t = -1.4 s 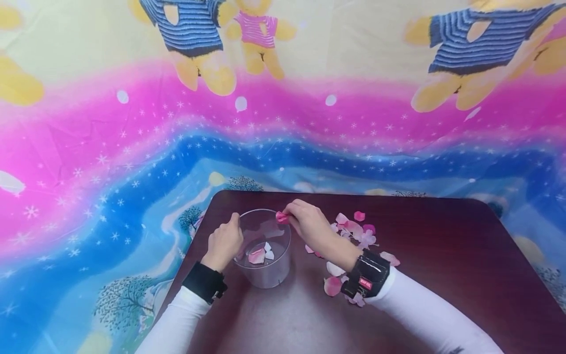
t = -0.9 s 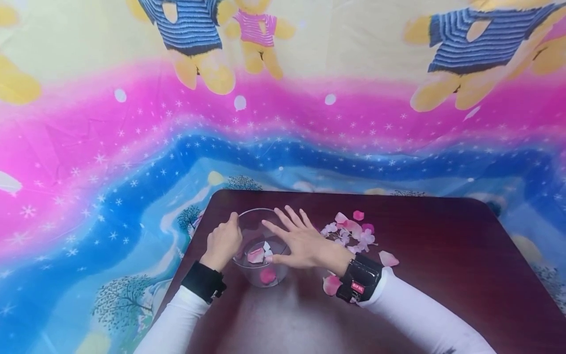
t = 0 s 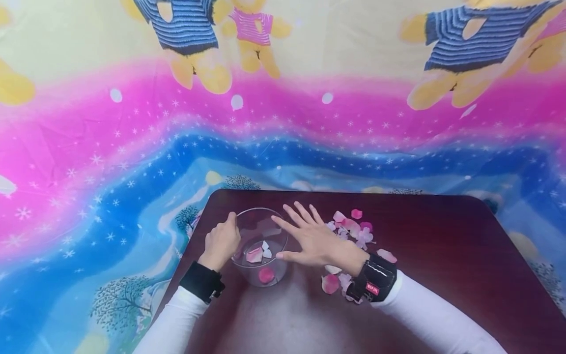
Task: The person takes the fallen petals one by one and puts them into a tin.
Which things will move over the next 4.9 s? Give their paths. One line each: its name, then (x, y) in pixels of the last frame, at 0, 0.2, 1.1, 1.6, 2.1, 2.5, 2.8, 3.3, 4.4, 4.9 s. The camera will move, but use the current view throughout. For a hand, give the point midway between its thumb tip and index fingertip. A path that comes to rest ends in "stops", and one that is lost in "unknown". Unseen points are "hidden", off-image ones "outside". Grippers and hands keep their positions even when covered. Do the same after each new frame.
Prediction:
pale pink petal: (386, 256) (386, 256) (386, 256) (386, 256) (386, 256) (386, 256) (384, 255) (385, 253) (387, 251) (384, 240)
right hand: (275, 236) (283, 233) (319, 227) unknown

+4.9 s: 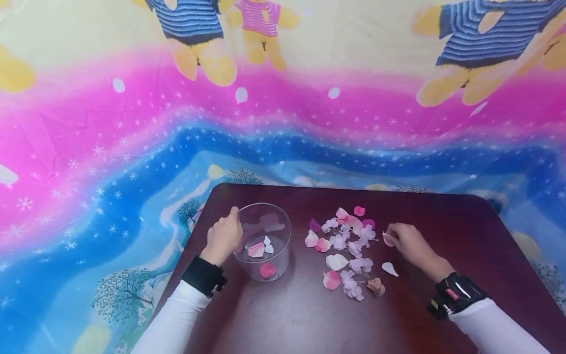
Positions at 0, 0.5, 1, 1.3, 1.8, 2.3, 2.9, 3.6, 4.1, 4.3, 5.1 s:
pale pink petal: (388, 239) (384, 231) (383, 225) (381, 221) (370, 215) (348, 208) (317, 206) (270, 217) (265, 239) stops
right hand: (389, 239) (384, 231) (382, 225) (380, 221) (369, 213) (347, 207) (315, 205) (269, 219) unknown

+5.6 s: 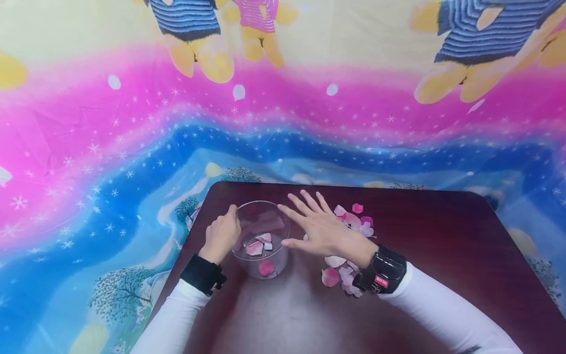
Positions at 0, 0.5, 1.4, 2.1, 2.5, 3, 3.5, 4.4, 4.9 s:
small white petal: (387, 265) (387, 265) (387, 265) (387, 265) (387, 265) (387, 267) (386, 268) (384, 256) (374, 235)

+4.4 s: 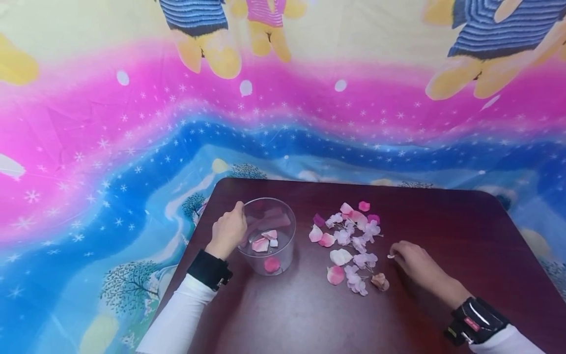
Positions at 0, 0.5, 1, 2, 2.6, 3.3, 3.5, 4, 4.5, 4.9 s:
small white petal: (392, 256) (381, 234) (352, 219) (288, 218) (268, 228) (272, 239) (273, 243) (276, 251) stops
right hand: (393, 257) (383, 234) (355, 222) (292, 219) (264, 227) (262, 236) unknown

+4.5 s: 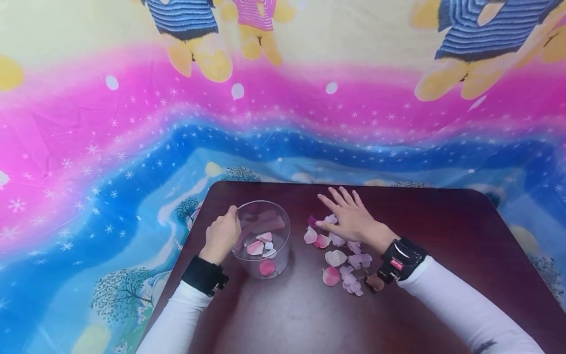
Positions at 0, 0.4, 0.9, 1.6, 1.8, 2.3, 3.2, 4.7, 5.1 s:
small hot pink petal: hidden hidden hidden (359, 207) (361, 212) (364, 214) (360, 197) (336, 187) (312, 190)
right hand: (319, 209) (333, 205) (345, 204) (363, 216) (369, 219) (370, 221) (365, 203) (339, 195) (316, 197)

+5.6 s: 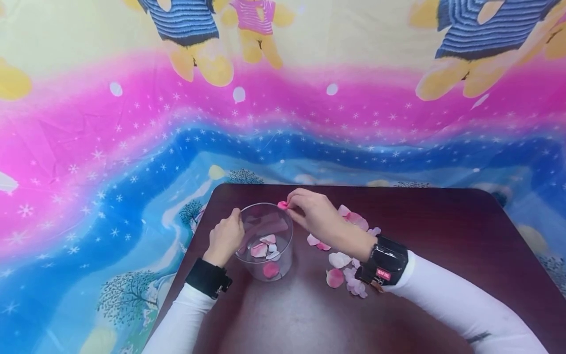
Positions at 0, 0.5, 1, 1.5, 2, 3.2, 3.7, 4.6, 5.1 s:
small hot pink petal: (283, 205) (265, 241) (257, 253) stops
right hand: (288, 210) (265, 235) (266, 237) (283, 220) (324, 204) (367, 226) (372, 241) (376, 240) (383, 235)

